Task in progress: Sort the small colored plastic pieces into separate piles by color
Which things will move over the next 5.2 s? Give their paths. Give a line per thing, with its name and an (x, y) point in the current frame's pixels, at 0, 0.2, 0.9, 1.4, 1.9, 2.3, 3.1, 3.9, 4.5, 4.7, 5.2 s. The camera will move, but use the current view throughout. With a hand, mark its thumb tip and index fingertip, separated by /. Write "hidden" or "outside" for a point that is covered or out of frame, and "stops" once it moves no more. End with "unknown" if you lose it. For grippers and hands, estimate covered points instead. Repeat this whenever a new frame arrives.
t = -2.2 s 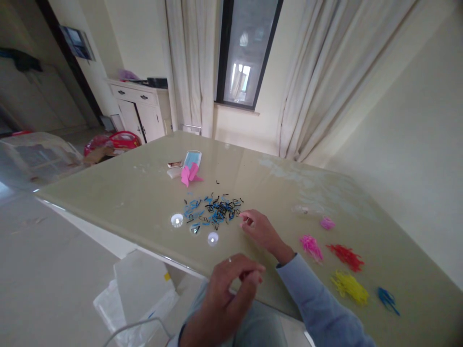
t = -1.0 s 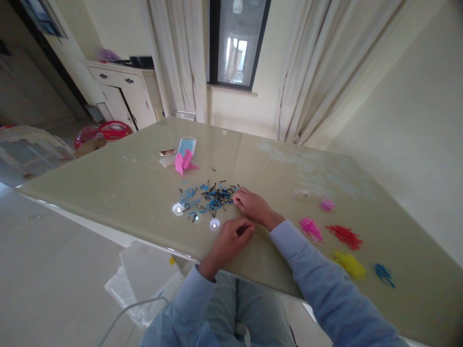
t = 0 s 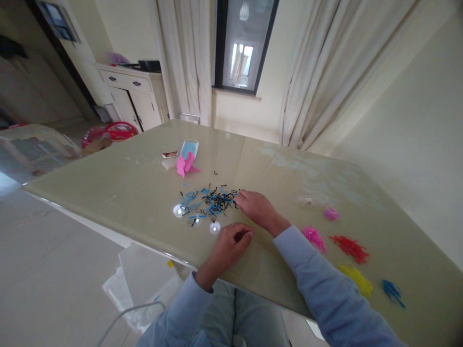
small blue plastic band: hidden hidden hidden (244, 191) (271, 200) (310, 221) (392, 268) hidden hidden hidden hidden
left hand: (251, 233)/(254, 237) (252, 233)/(254, 237) (252, 235)/(255, 240) (251, 237)/(255, 241) (253, 236)/(254, 241) (253, 237)/(253, 241) (249, 238)/(246, 237) (252, 240)/(248, 237) (214, 213)/(214, 209) (210, 216)/(212, 212) (216, 212)/(217, 216)
right hand: (238, 202)/(237, 204) (236, 201)/(235, 204) (238, 199)/(236, 199) (244, 196)/(245, 191) (273, 207)/(272, 201) (311, 229)/(307, 221) (398, 273)/(390, 267) (424, 303)/(416, 298) (308, 272)/(302, 263) stops

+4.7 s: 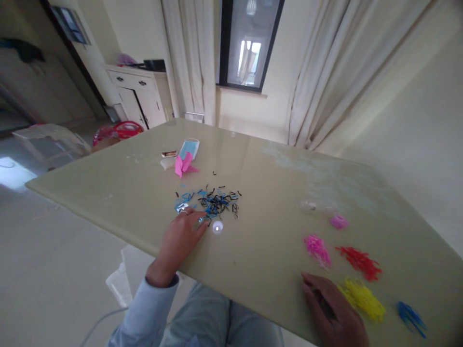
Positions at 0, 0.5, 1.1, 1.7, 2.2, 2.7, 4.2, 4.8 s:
small blue plastic band: hidden hidden hidden (234, 208) (256, 207) (372, 252) hidden hidden
left hand: (205, 220)/(207, 214) (211, 215)/(213, 219) (215, 212)/(214, 218) (234, 204)/(234, 209) (259, 205)/(255, 207) (383, 255)/(361, 246) (287, 256)/(286, 260) (264, 266)/(268, 267)
right hand: (307, 289)/(303, 279) (307, 289)/(305, 278) (306, 288)/(304, 278) (308, 288)/(304, 279) (310, 288)/(303, 280) (312, 288)/(301, 283) (315, 292)/(304, 285) (249, 211)/(243, 205)

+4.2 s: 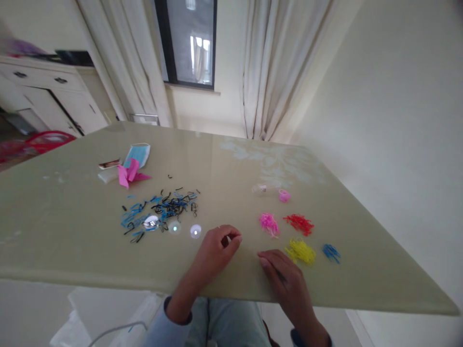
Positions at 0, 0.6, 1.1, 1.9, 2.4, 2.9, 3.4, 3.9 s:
small blue plastic band: hidden hidden hidden (198, 198) (209, 202) (258, 216) (342, 242) hidden
left hand: (241, 237)/(242, 241) (222, 253)/(226, 252) (222, 253)/(226, 253) (220, 247)/(224, 249) stops
right hand: (265, 259)/(257, 258) (205, 206)/(199, 201) (195, 198)/(196, 202) (196, 201)/(201, 203) (210, 208)/(214, 207) (261, 223)/(261, 217) (342, 247)/(342, 243) (340, 252)/(338, 252)

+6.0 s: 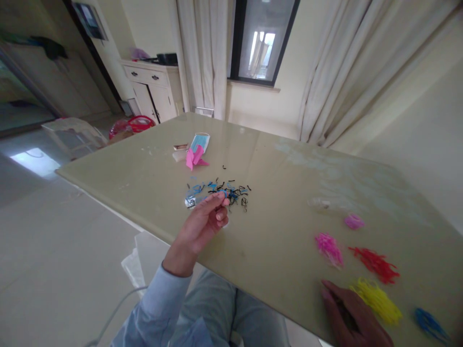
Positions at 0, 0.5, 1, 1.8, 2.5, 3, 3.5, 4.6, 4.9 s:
small blue plastic band: (226, 194) (263, 205) (434, 266) hidden hidden hidden hidden hidden hidden
left hand: (226, 195)/(225, 199) (267, 210)/(262, 208) (437, 273)/(423, 267) unknown
right hand: (325, 298)/(321, 285) (327, 294)/(321, 284) (329, 296)/(319, 288) (320, 300)/(315, 291) (339, 292)/(328, 286) (258, 222)/(250, 210) (248, 192)/(241, 191) (250, 190)/(245, 193) (249, 189)/(246, 193)

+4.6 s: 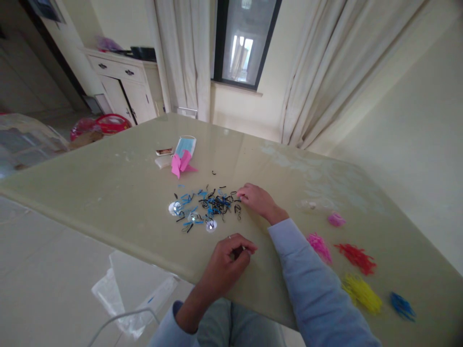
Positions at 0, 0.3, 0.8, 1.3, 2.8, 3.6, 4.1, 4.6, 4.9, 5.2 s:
small blue plastic band: hidden hidden (246, 194) (266, 221) hidden hidden hidden hidden hidden hidden
left hand: (248, 251)/(257, 253) (248, 250)/(256, 252) (248, 251)/(256, 253) (247, 251)/(254, 252) (250, 258)/(248, 250) (213, 236)/(218, 234) (189, 222)/(191, 221) (187, 225)/(191, 225) (177, 221)/(180, 220) (182, 223)/(185, 224)
right hand: (242, 196)/(237, 199) (241, 195)/(238, 199) (246, 197)/(245, 197) (272, 230)/(271, 224) (437, 324)/(426, 316) (307, 280)/(307, 302) (302, 285)/(310, 310) (300, 282)/(308, 305) stops

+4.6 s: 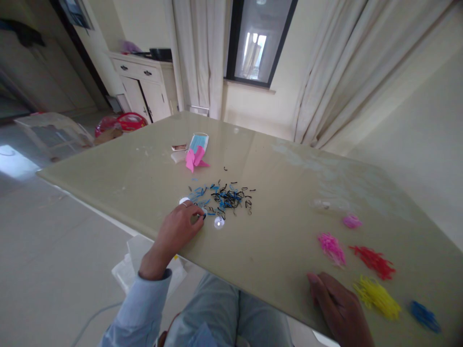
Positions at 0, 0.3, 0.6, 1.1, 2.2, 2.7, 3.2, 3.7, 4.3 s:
small blue plastic band: hidden hidden hidden hidden (244, 212) (322, 222) (447, 299) (436, 313) hidden
left hand: (201, 216)/(204, 217) (191, 211)/(194, 211) (195, 213)/(198, 215) (198, 215)/(199, 218) (244, 216)/(240, 222) (326, 227)/(315, 233) (429, 282)/(428, 293) (420, 300)/(416, 306) (368, 276)/(369, 279)
right hand: (310, 278)/(319, 302) (309, 278)/(318, 302) (309, 279)/(317, 301) (309, 279)/(318, 302) (310, 278)/(322, 305) (313, 279)/(321, 306) (306, 281)/(299, 272) (300, 281)/(295, 257) (315, 286)/(307, 291)

